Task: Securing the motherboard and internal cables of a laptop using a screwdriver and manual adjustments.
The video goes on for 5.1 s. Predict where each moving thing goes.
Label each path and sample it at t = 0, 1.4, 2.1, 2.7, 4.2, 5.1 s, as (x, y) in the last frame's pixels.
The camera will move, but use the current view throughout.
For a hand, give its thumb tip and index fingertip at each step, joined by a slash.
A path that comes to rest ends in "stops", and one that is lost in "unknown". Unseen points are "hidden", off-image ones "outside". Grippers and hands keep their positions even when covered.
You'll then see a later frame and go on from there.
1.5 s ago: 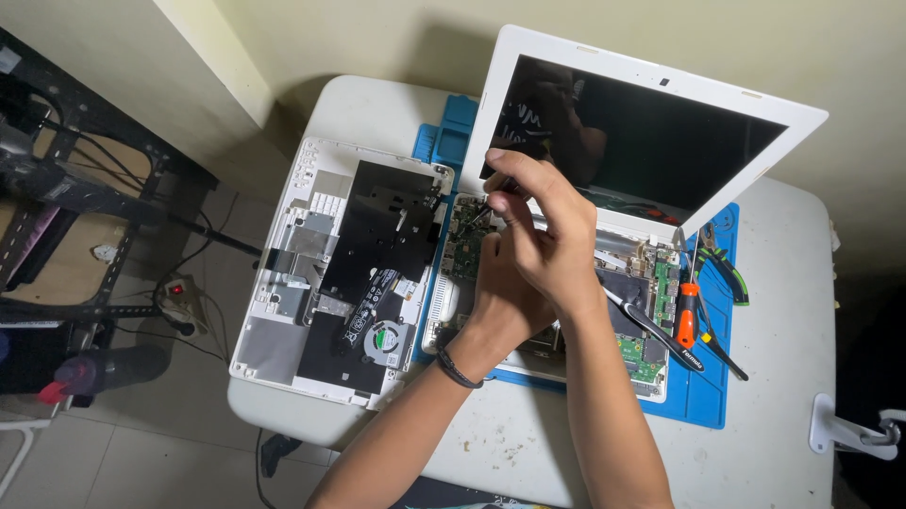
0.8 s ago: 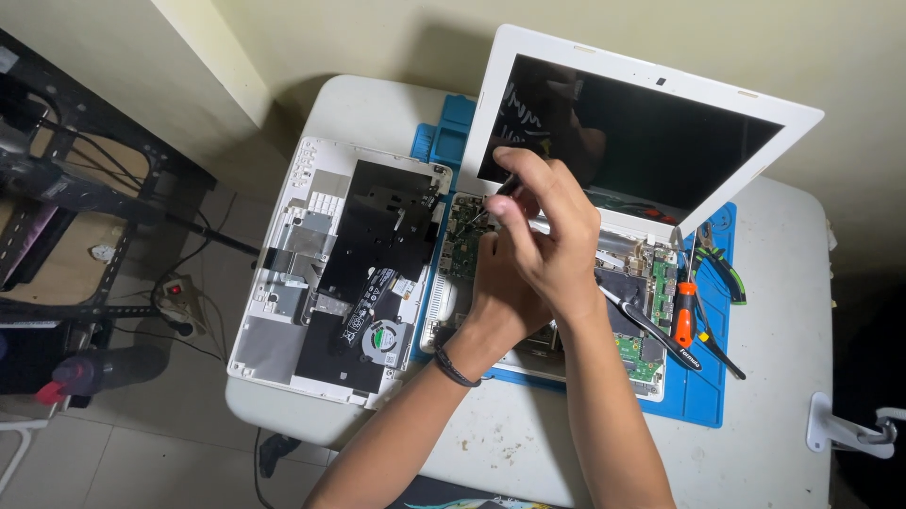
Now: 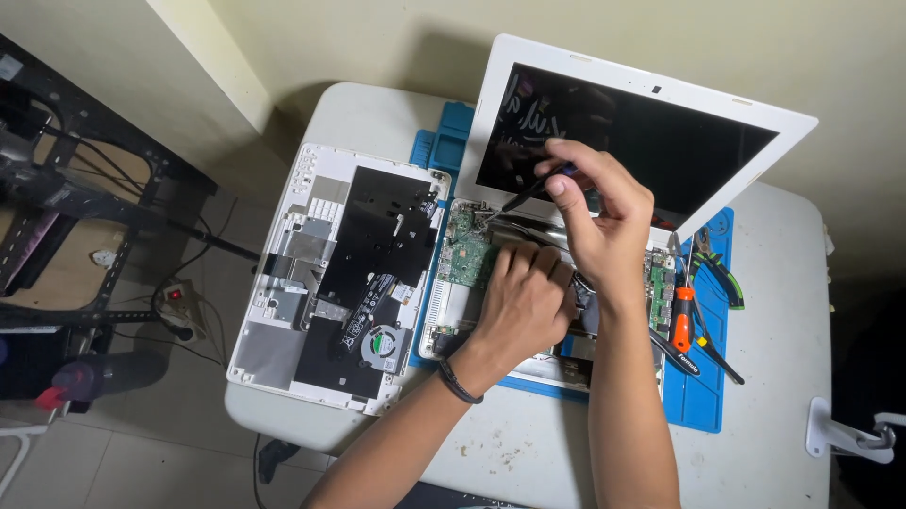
black precision screwdriver with blue cap: (527, 192) (495, 203) (501, 202) (510, 189) (481, 198) (469, 200)
left hand: (571, 294)/(563, 276) (573, 285)/(565, 268) (569, 291)/(560, 273) (500, 222)/(495, 189) (479, 203)/(498, 204) (471, 214)/(479, 211)
right hand: (546, 173)/(548, 144) (488, 192)/(488, 168) (504, 185)/(512, 159) (516, 186)/(516, 159) (479, 229)/(483, 168) (466, 199)/(467, 189)

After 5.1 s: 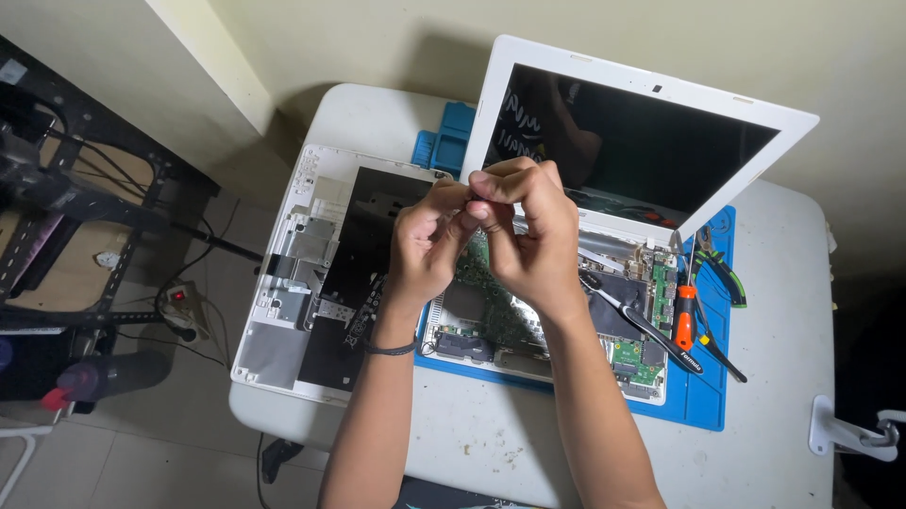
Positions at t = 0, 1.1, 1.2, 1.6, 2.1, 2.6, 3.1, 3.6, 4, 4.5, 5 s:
black precision screwdriver with blue cap: (474, 198) (464, 171) (472, 175) (475, 182) (468, 190) (491, 191) (489, 194) (489, 195) (479, 196) (585, 210) (616, 229)
left hand: (476, 212)/(485, 209) (466, 194)/(482, 179) (474, 197)/(489, 183) (468, 199)/(495, 190) (476, 203)/(488, 203) (493, 204)/(491, 193) (481, 207)/(495, 205) (484, 204)/(497, 199) (483, 207)/(487, 210) (446, 196)/(473, 174) (466, 210)/(494, 191)
right hand: (472, 197)/(473, 187) (611, 152)/(599, 123) (590, 156)/(584, 114) (467, 169)/(457, 146) (469, 173)/(469, 163) (493, 167)/(508, 166) (486, 176)/(507, 182) (478, 178)/(497, 180) (478, 188)/(483, 185) (642, 180)/(670, 167) (684, 226)/(690, 215)

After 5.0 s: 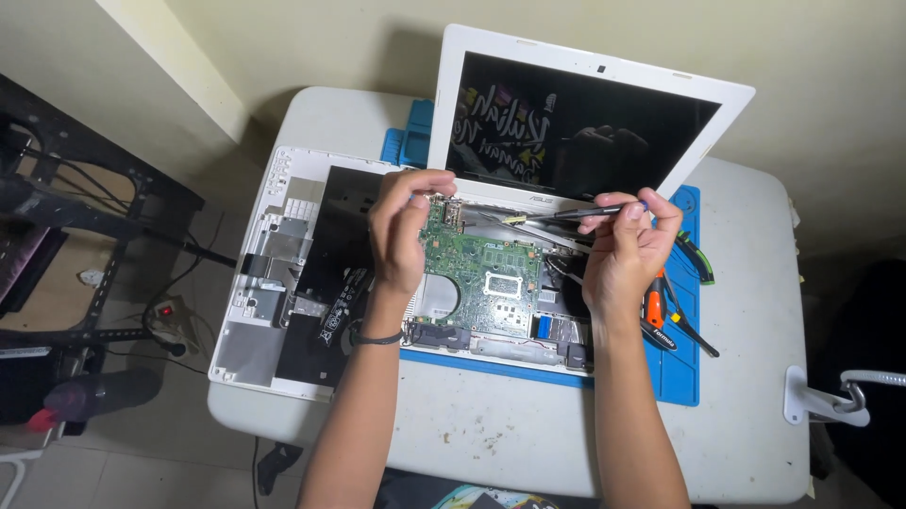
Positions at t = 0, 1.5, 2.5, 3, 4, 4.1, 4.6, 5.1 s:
black precision screwdriver with blue cap: (578, 213) (557, 218) (586, 217) (585, 221) (609, 222) stops
left hand: (422, 197)/(451, 179) (471, 213)/(482, 194) (510, 231)/(514, 225) (513, 232)/(511, 235) (508, 213)/(509, 215) (510, 213)/(511, 215) (503, 212)/(513, 207) (498, 213)/(505, 207)
right hand: (640, 206)/(646, 195) (628, 215)/(625, 199) (634, 215)/(641, 197) (631, 215)/(635, 197) (681, 224)/(684, 207) (682, 223)/(684, 207) (684, 224)/(686, 210) (685, 228)/(689, 213)

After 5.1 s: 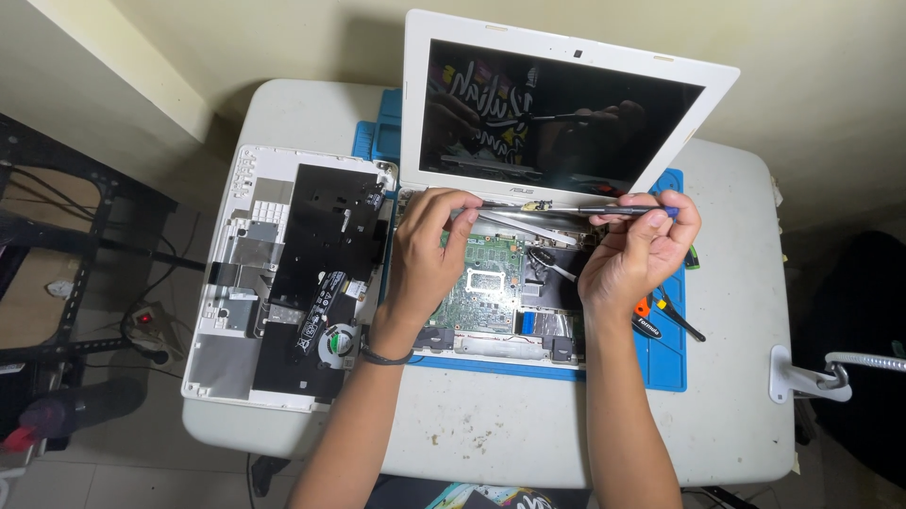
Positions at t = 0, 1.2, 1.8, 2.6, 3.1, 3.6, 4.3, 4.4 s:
black precision screwdriver with blue cap: (592, 211) (563, 221) (517, 218) (513, 215) (576, 204) (587, 205) (584, 212) (579, 215)
left hand: (472, 208)/(479, 202) (419, 202)/(438, 190) (414, 210)/(432, 198) (412, 212)/(432, 200) (453, 223)/(463, 209) (466, 218)/(467, 215) (461, 220)/(462, 221) (460, 220)/(461, 222)
right hand: (666, 215)/(670, 199) (630, 216)/(636, 203) (572, 213)/(571, 200) (569, 208)/(564, 194) (654, 202)/(657, 186) (672, 204)/(675, 186) (678, 214)/(684, 194) (668, 218)/(672, 197)

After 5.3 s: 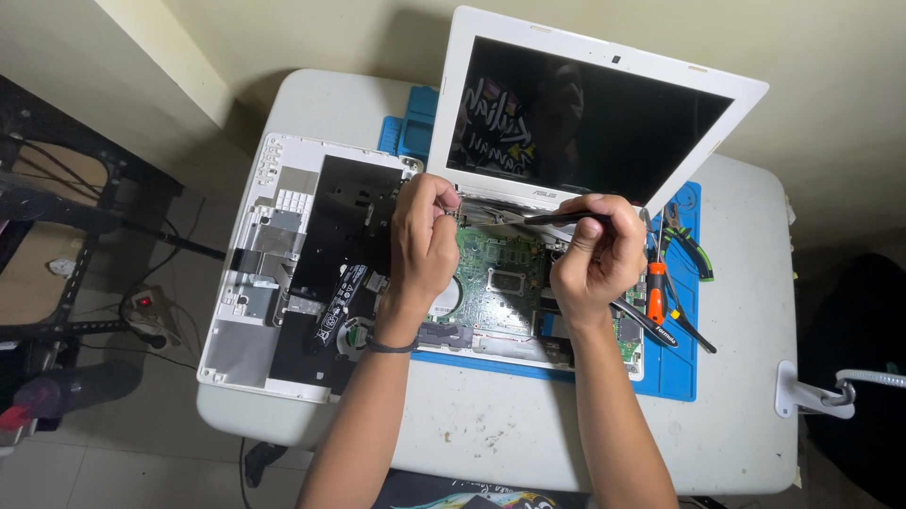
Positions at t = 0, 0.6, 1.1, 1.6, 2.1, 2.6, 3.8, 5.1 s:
black precision screwdriver with blue cap: (544, 219) (571, 220) (608, 218) (591, 218) (540, 214) (536, 214) (514, 177) (491, 169)
left hand: (440, 219)/(453, 207) (463, 226)/(476, 213) (489, 219)/(491, 213) (479, 226)/(493, 212) (438, 219)/(451, 200) (443, 218)/(455, 205) (501, 199)/(503, 177) (477, 181)/(490, 178)
right hand: (599, 217)/(593, 202) (641, 230)/(635, 210) (700, 230)/(699, 209) (665, 225)/(666, 206) (589, 205)/(581, 194) (576, 204)/(570, 192) (537, 155)/(525, 113) (501, 151)/(488, 114)

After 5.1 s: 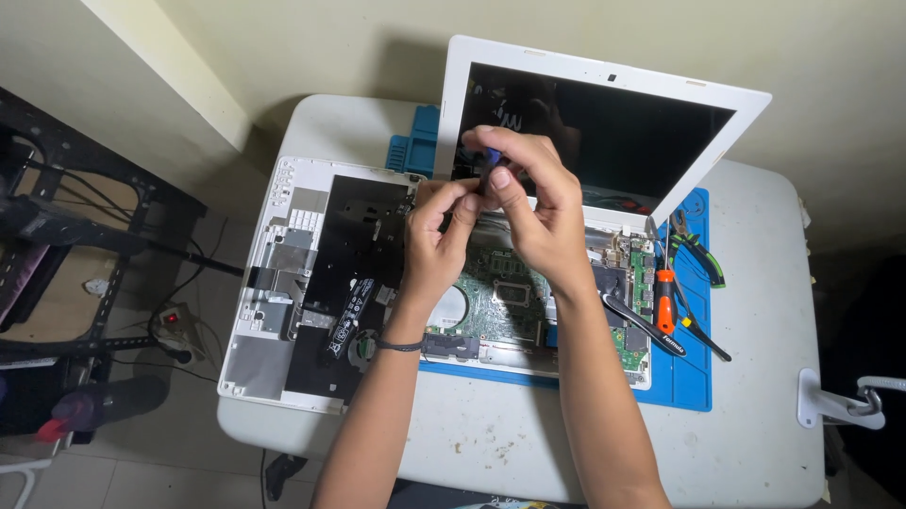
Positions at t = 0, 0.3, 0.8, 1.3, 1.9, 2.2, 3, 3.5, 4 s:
left hand: (474, 193)/(487, 189) (486, 197)/(487, 183) (481, 201)/(488, 191) (481, 200)/(489, 201) (495, 195)/(492, 179) (487, 192)/(492, 184) (476, 195)/(488, 194) (484, 196)/(491, 190) (487, 195)/(496, 194)
right hand: (492, 164)/(478, 130) (475, 173)/(482, 133) (476, 173)/(460, 145) (464, 169)/(465, 153) (498, 156)/(484, 122) (487, 169)/(477, 132) (468, 169)/(467, 142) (483, 165)/(479, 136) (469, 170)/(472, 147)

